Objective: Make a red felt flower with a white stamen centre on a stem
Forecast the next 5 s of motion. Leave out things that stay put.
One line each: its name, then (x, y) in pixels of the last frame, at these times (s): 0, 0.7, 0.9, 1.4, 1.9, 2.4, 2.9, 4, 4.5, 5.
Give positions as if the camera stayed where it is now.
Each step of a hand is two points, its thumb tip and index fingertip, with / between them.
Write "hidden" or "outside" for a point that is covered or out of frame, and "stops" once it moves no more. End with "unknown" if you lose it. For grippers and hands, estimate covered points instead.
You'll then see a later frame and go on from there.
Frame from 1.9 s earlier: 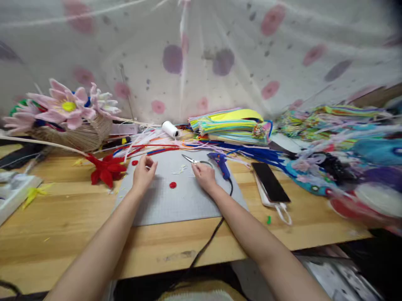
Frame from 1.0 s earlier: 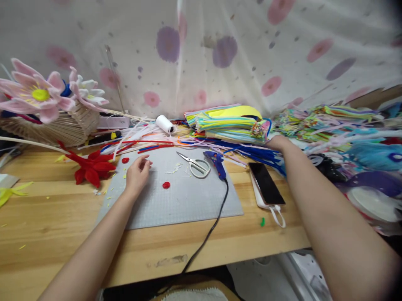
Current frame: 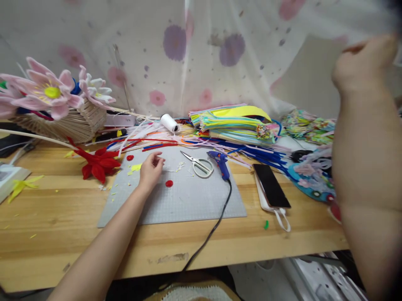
white-handled scissors: (199, 164) (199, 164) (199, 164) (195, 161) (194, 155) (190, 173) (184, 175) (201, 175) (171, 180) (171, 174)
large white paper sheet: (308, 77) (147, 127) (129, 133) (122, 159) (116, 181) (120, 184) (125, 184) (99, 201) (81, 218) (88, 206)
small white paper piece: hidden hidden hidden hidden hidden hidden hidden hidden (148, 207) (149, 198)
left hand: (163, 160)/(163, 154) (124, 154)/(133, 154) (120, 158)/(104, 146) (99, 174)/(82, 157) (87, 189)/(80, 165) (93, 186)/(88, 163) (94, 186)/(91, 163) (73, 187)/(89, 161) (69, 178)/(96, 156) (75, 171)/(98, 150)
right hand: (345, 37)/(332, 81) (152, 159)/(150, 165) (164, 152)/(161, 158) (202, 169)/(199, 167) (199, 167)/(202, 162) (187, 189)/(191, 183) (182, 191)/(190, 187) (200, 192)/(199, 187) (173, 197)/(170, 190) (170, 189)/(171, 184)

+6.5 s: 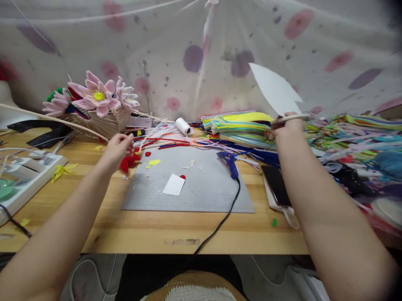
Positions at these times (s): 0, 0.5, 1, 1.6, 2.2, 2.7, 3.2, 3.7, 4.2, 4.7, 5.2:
white-handled scissors: hidden (277, 132) (289, 131) (194, 139) (183, 151) (186, 153) (178, 172) (180, 171) (181, 172) (185, 175) (186, 172)
small white paper piece: (174, 185) (175, 185) (172, 183) (157, 174) (160, 176) (154, 166) (158, 158) (161, 166) (163, 169) (160, 169) (165, 172)
left hand: (132, 136)/(130, 140) (174, 174)/(169, 171) (172, 178)/(170, 171) (153, 169)/(153, 161) (161, 173)/(161, 163) (145, 159)/(149, 161) (155, 161)/(155, 155) (159, 166)/(156, 162) (162, 168)/(159, 166) (158, 167)/(153, 165) (163, 168)/(159, 165)

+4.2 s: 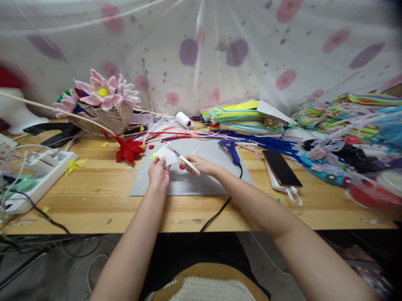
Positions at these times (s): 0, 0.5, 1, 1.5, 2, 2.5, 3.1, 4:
small white paper piece: (166, 156) (163, 156) (168, 158) (166, 162) (162, 161) (162, 157) (163, 147) (166, 147)
left hand: (165, 157)/(161, 154) (161, 156)/(156, 154) (166, 156)/(162, 154) (166, 158)/(162, 154) (162, 158)/(157, 147) (161, 151)/(155, 141) (171, 153)/(164, 151) (163, 151)/(153, 147)
right hand: (177, 164)/(184, 168) (183, 167)/(187, 168) (183, 165)/(188, 166) (186, 169)/(189, 170) (184, 173)/(187, 171) (185, 171)/(188, 170) (182, 166)/(187, 165) (185, 169)/(189, 169)

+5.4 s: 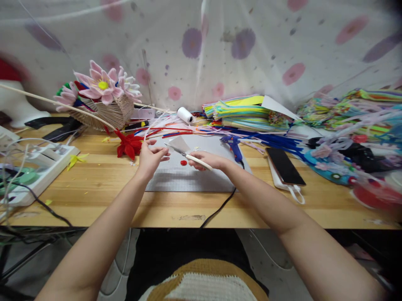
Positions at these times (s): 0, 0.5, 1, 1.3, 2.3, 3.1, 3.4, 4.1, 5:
white-handled scissors: (189, 156) (188, 155) (187, 155) (188, 155) (171, 156) (145, 158) (138, 162) (177, 144) (192, 140)
small white paper piece: (178, 145) (179, 142) (180, 142) (180, 145) (155, 154) (122, 151) hidden hidden (134, 165)
small white paper circle: hidden hidden hidden hidden hidden (118, 156) (106, 154) (143, 155) (174, 157)
left hand: (169, 148)/(156, 143) (173, 149)/(161, 145) (173, 149)/(161, 145) (172, 149)/(160, 145) (150, 152)/(137, 146) (117, 154)/(102, 149) (104, 153)/(87, 150) (145, 156)/(137, 153) (164, 155)/(163, 149)
right hand: (187, 166)/(190, 165) (184, 165)/(188, 164) (184, 164)/(188, 163) (185, 165)/(188, 163) (168, 165)/(176, 162) (143, 169)/(155, 164) (133, 169)/(147, 170) (176, 150)/(185, 150) (201, 140)/(198, 138)

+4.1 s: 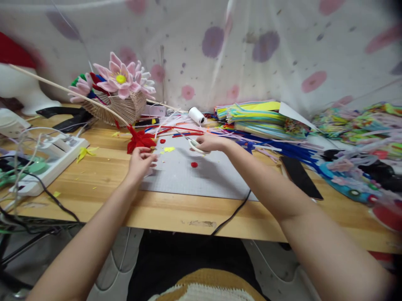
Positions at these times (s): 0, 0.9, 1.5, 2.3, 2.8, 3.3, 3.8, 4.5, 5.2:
white-handled scissors: (191, 144) (204, 141) (210, 140) stops
small white paper circle: (155, 153) (184, 158) (184, 158) (184, 158) (184, 158) (184, 158) (184, 158) (184, 158) (194, 153)
left hand: (157, 154)/(148, 150) (175, 155)/(174, 147) (189, 148)/(189, 142) (197, 166)/(200, 153) (195, 153)/(195, 144) (192, 153)/(194, 146) (207, 165)/(219, 146) (208, 155)/(203, 145) (192, 146)/(188, 134)
right hand: (188, 151)/(197, 151) (212, 142)/(209, 139) (237, 163)/(246, 167) (226, 150)/(227, 151) (220, 160)/(218, 155) (221, 160)/(216, 155) (224, 163)/(223, 155) (213, 149)/(216, 144) (208, 144)/(214, 141)

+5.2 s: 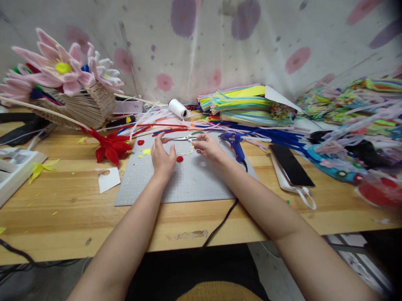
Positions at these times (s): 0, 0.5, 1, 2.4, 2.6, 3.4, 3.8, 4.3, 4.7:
white-handled scissors: (191, 137) (191, 137) (191, 137) (190, 130) (184, 134) (150, 156) (137, 161) stops
small white paper circle: (176, 154) (183, 150) (185, 152) (172, 153) (170, 151) (130, 156) (116, 162) stops
left hand: (173, 147)/(167, 133) (183, 149)/(172, 141) (185, 153)/(173, 142) (174, 150)/(162, 146) (169, 149)/(158, 145) (128, 161)/(125, 154) (113, 167)/(109, 159) stops
right hand: (191, 143)/(198, 138) (183, 149)/(189, 145) (182, 147)/(190, 140) (196, 140)/(195, 134) unknown

